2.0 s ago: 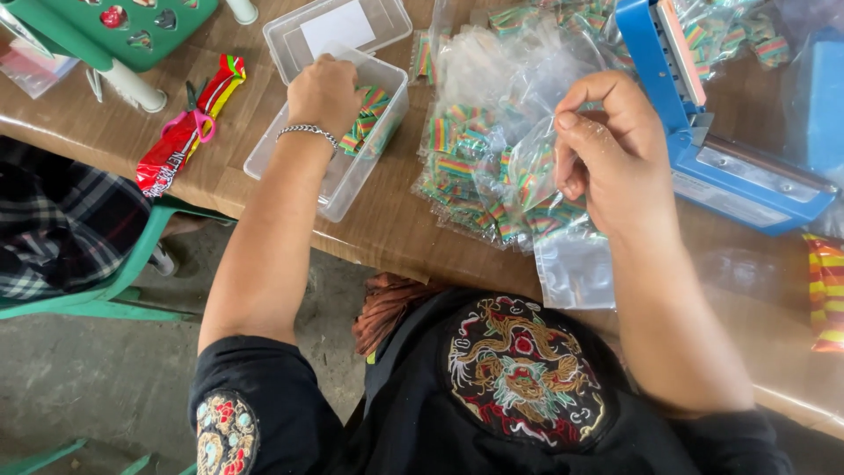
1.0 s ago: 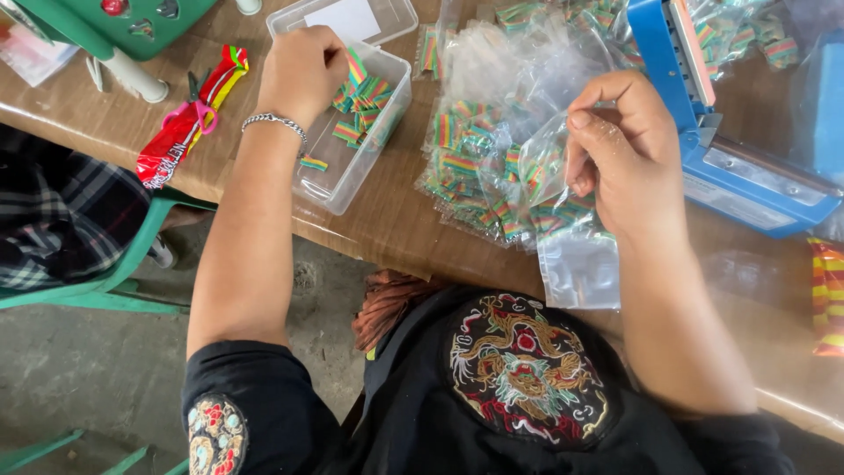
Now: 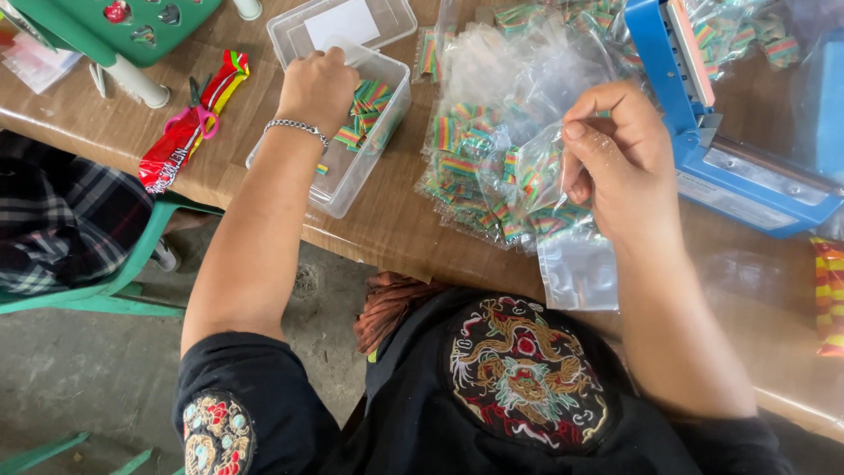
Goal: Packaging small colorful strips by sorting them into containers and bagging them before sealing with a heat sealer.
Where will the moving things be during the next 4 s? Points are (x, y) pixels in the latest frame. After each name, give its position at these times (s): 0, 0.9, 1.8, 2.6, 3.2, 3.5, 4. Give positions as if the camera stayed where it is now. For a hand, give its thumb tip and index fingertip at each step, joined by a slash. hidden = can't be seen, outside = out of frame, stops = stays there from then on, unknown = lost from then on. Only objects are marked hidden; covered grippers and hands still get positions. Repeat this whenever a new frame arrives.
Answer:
small clear plastic bag: (539, 174) (515, 167) (528, 166) (512, 186) (510, 188) stops
left hand: (326, 93)/(338, 98) (496, 131)/(478, 141) (372, 64)/(371, 78) (361, 108)/(348, 112) (362, 124)/(360, 119) (367, 126)/(362, 125) (345, 115)/(360, 108)
right hand: (569, 122)/(576, 125) (525, 110)/(532, 109) (554, 108)/(556, 105) (546, 139)/(548, 136) (545, 141)/(548, 138) (539, 143)/(541, 141) (538, 144)/(541, 143)

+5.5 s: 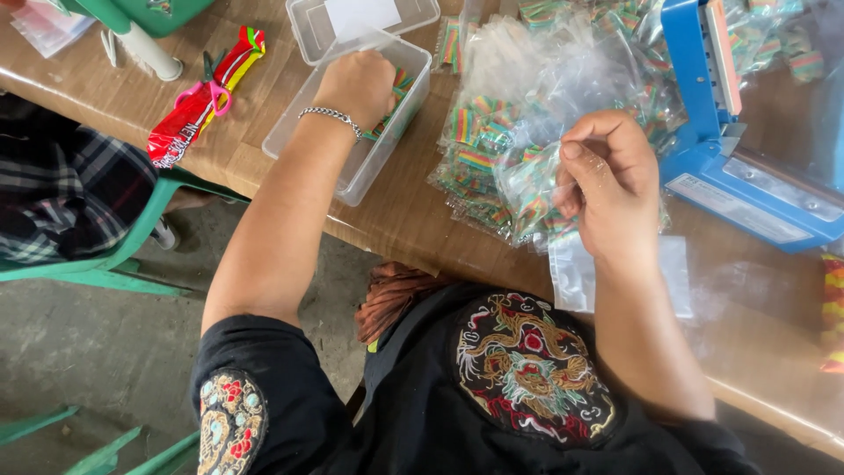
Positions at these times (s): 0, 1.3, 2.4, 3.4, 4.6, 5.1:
small clear plastic bag: (530, 189) (527, 188) (546, 191) (629, 116) hidden (594, 108)
rainbow candy strip: hidden (385, 78) (533, 185) hidden hidden hidden
left hand: (388, 93)/(372, 95) (365, 55)/(375, 76) (543, 152)/(544, 160) (429, 216)/(432, 205) (374, 193)/(371, 189) (322, 161)/(317, 162)
right hand: (569, 145)/(573, 142) (564, 146)/(567, 146) (566, 145)/(570, 144) (680, 28)/(673, 89) (567, 150)/(572, 97) (643, 258)/(659, 237)

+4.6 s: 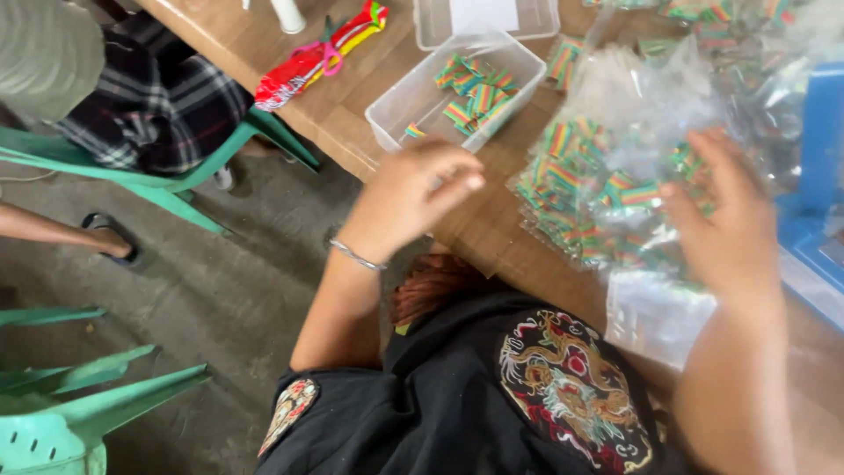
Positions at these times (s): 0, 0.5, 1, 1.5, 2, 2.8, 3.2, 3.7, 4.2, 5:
small clear plastic bag: hidden (675, 326) (667, 323) (692, 325) (752, 340) (606, 238) (589, 224) (593, 234) (582, 241) (605, 241)
left hand: (479, 179)/(474, 175) (430, 138)/(425, 138) (463, 154)/(463, 149) (467, 155)/(468, 144) (479, 157)/(481, 148) (574, 237)/(568, 240) (575, 206)/(574, 169) (571, 236)/(561, 233) (564, 231)/(564, 223) (616, 281)/(597, 244)
right hand: (668, 188)/(690, 137) (712, 316)/(734, 300) (729, 331)/(759, 315) (778, 295)/(784, 273) (801, 300)/(814, 294) (638, 227)/(636, 200) (641, 213)/(650, 229) (638, 225)/(613, 229) (606, 236)/(625, 244) (604, 240)/(599, 256)

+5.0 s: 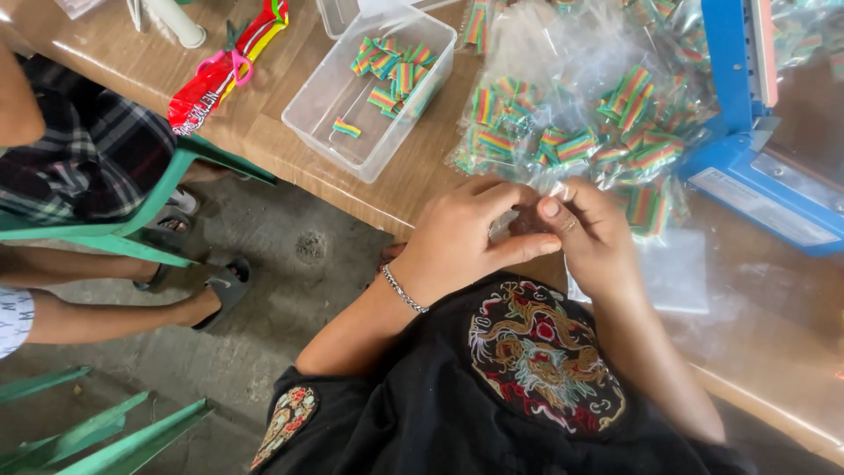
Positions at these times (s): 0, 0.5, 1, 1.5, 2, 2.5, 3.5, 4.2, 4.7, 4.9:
small clear plastic bag: (543, 198) (527, 211) (532, 226) (539, 236) (538, 235) (541, 233) (530, 175) (516, 178) (553, 178) (550, 182)
rainbow candy strip: hidden hidden hidden hidden hidden (399, 41) (519, 156) (523, 147) hidden hidden
left hand: (555, 237)/(532, 204) (520, 203)/(516, 198) (406, 71)/(423, 48) (370, 58)/(380, 63) (367, 44)/(372, 53) (387, 28)/(387, 44) (507, 140)/(487, 150) (521, 135)/(509, 135) (378, 49)/(385, 47) (373, 72)/(381, 65)
right hand: (544, 197)/(544, 214) (542, 205)/(557, 191) (560, 201)/(558, 195) (558, 203)/(556, 197) (556, 205)/(553, 199) (556, 195)/(554, 192) (538, 121)/(545, 118) (539, 113)/(544, 118) (577, 126)/(583, 127) (569, 132)/(575, 133)

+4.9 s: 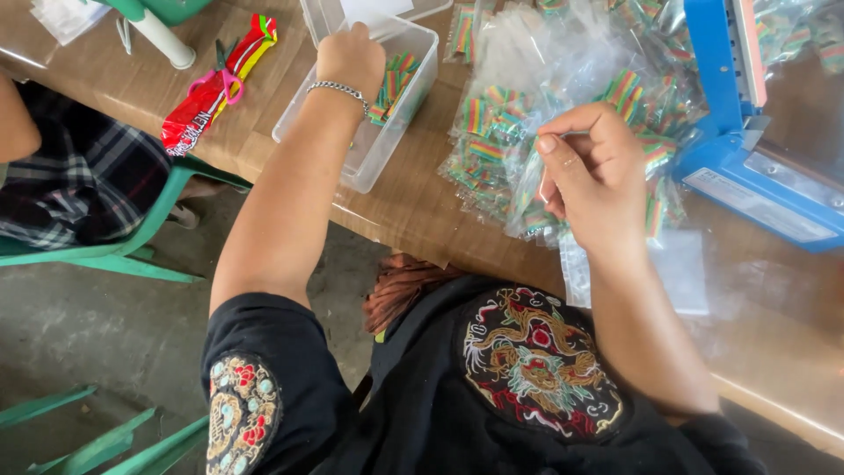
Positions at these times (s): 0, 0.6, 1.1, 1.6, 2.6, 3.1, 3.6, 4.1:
small clear plastic bag: (530, 187) (525, 186) (524, 185) (509, 186) (520, 187) (536, 186) stops
rainbow candy strip: hidden hidden (384, 53) (519, 168) (522, 147) hidden hidden hidden
left hand: (359, 83)/(367, 76) (380, 89)/(397, 66) (382, 63)/(379, 56) (515, 161)/(507, 160) (523, 170)/(494, 159) (370, 89)/(382, 90) (395, 66)/(396, 48) (400, 66)/(402, 62)
right hand: (545, 137)/(551, 138) (539, 137)/(545, 137) (539, 135)/(544, 136) (526, 133)/(530, 137) (537, 135)/(540, 135) (553, 136)/(559, 139) stops

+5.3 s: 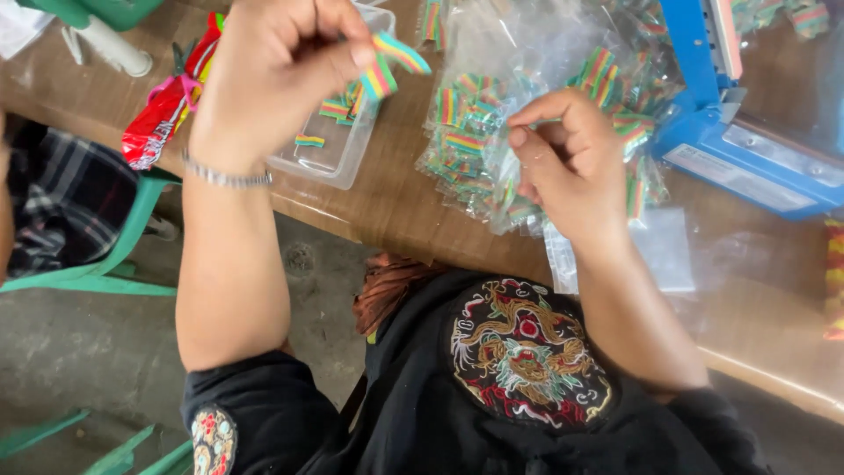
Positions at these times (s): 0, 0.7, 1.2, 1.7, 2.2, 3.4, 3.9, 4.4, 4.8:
small clear plastic bag: (505, 182) (517, 194) (516, 180) (590, 91) (709, 90) (585, 96) (561, 90) (588, 115) (588, 115)
pair of rainbow candy strips: (390, 65) (463, 119) (514, 158) hidden hidden hidden hidden hidden hidden
left hand: (380, 56)/(368, 60) (487, 161)/(497, 181) (505, 167)/(508, 137) (542, 129)/(527, 97) (447, 166)/(446, 151) (427, 214)/(429, 198) (437, 230)/(436, 203) (427, 234)/(427, 205) (439, 235)/(439, 204)
right hand: (516, 129)/(521, 128) (517, 133)/(521, 134) (530, 110)/(528, 111) outside/(676, 59) (782, 68)/(768, 83) (564, 112)/(596, 55) (535, 108)/(562, 49) (651, 178)/(651, 175) (692, 275)/(718, 262)

